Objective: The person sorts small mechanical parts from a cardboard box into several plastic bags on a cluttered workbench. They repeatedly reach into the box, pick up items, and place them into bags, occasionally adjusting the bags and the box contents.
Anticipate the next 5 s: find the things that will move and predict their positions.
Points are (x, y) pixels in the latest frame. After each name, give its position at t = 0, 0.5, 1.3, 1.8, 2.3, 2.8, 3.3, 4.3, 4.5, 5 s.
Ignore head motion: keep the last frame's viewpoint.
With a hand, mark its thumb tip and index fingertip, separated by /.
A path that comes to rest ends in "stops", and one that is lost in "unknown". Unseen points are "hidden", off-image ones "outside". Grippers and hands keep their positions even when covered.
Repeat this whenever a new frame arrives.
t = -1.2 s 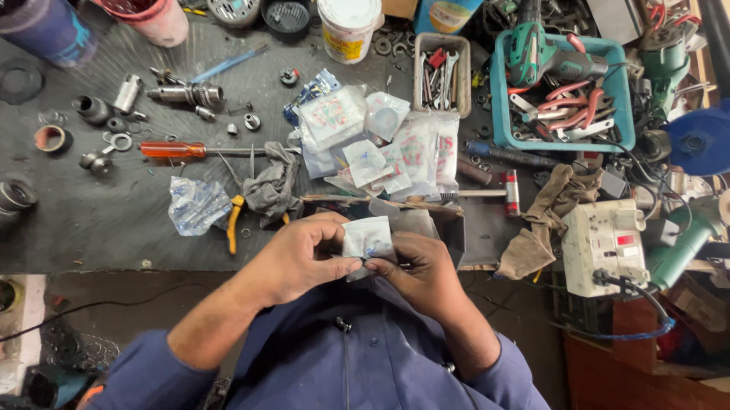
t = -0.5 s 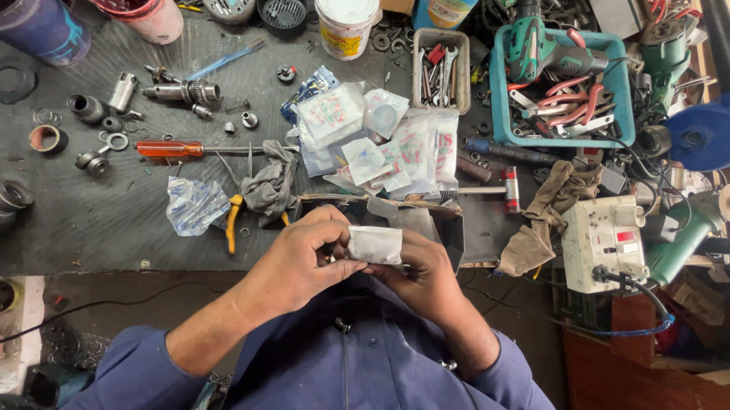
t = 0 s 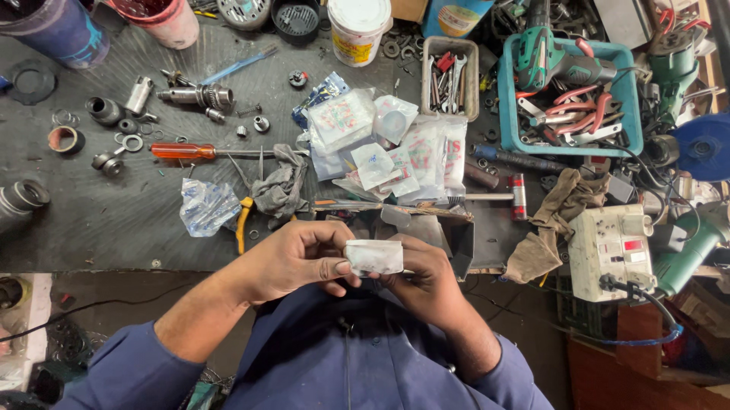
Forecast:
small white packet: (374, 256) (366, 259) (383, 246) (365, 237) (368, 234) hidden hidden hidden hidden hidden
green rubber O-ring: hidden hidden (343, 245) (274, 194) (154, 216) (160, 214) stops
large plastic parts bag with red print: (438, 154) (438, 154) (438, 154) (438, 154) (438, 154) (433, 149) (510, 141) (367, 239) (362, 242) (372, 247)
left hand: (347, 268)/(355, 264) (350, 276)/(352, 264) (345, 257)/(343, 248) (272, 215)/(268, 207) (166, 208)/(157, 200) (409, 287)/(383, 238) (391, 238)/(385, 223) (370, 286)/(373, 268) (382, 290)/(352, 276) (374, 151)/(378, 133)
right hand: (376, 274)/(370, 265) (374, 271)/(369, 258) (379, 255)/(379, 239) (389, 262)/(391, 233) (487, 173)/(505, 150) (412, 164)/(460, 118) (494, 161)/(525, 126) (396, 258)/(377, 226) (394, 257)/(381, 219) (399, 166)/(417, 154)

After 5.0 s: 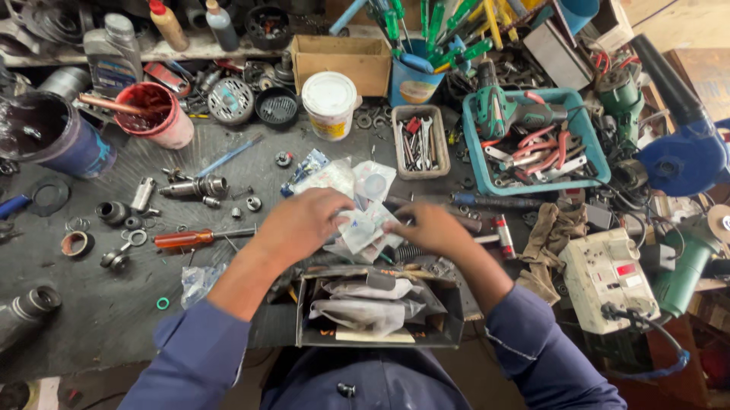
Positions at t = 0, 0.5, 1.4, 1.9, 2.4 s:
bunch of small white packets with blue marking: (360, 227) (348, 219) (335, 209) (353, 317) (351, 332)
small clear bag with red print: (384, 233) (378, 233) (408, 218) (390, 310) (396, 315)
left hand: (351, 223)/(353, 206) (353, 223)/(342, 209) (327, 210)/(330, 175) (350, 334)/(354, 301) (352, 250)/(349, 180)
right hand: (379, 229)/(396, 214) (378, 230)/(383, 231) (425, 216)/(430, 186) (424, 336)/(422, 323) (423, 327)/(425, 324)

